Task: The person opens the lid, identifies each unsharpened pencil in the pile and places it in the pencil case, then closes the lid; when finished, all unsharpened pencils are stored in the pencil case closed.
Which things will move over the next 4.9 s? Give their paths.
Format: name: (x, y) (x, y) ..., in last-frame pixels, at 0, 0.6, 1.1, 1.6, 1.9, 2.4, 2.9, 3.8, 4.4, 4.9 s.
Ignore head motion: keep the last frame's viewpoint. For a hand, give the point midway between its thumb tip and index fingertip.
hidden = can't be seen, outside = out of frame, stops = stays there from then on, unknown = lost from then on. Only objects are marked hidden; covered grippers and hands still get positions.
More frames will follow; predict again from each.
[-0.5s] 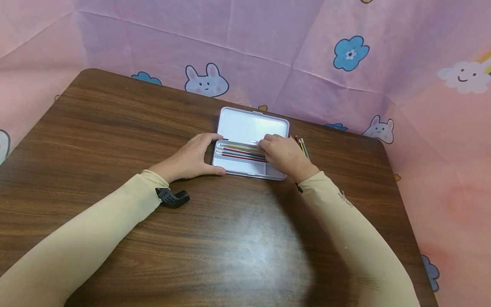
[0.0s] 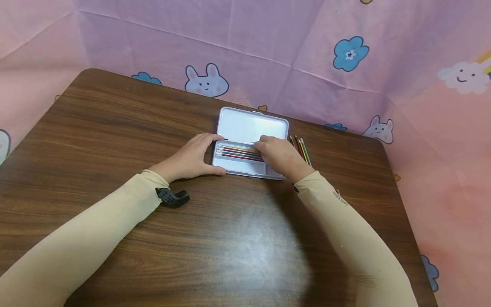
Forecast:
green striped pencil: (308, 156) (308, 156) (308, 156) (322, 169) (323, 170) (322, 169) (319, 161) (253, 148) stops
right hand: (251, 151) (297, 152) (306, 167) (306, 168) (309, 169) (310, 169) (310, 165) (254, 148) (251, 147) (257, 149)

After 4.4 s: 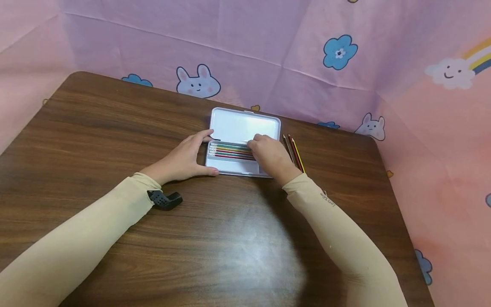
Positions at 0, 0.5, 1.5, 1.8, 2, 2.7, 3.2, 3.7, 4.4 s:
white hinged pencil case: (243, 146) (243, 146) (243, 146) (243, 146) (243, 146) (243, 146) (244, 146) (241, 148) (241, 156)
left hand: (208, 150) (209, 150) (209, 149) (209, 149) (209, 149) (209, 147) (199, 131) (199, 135) (199, 139)
right hand: (243, 147) (249, 149) (306, 168) (301, 169) (300, 169) (300, 163) (270, 151) (266, 150) (275, 145)

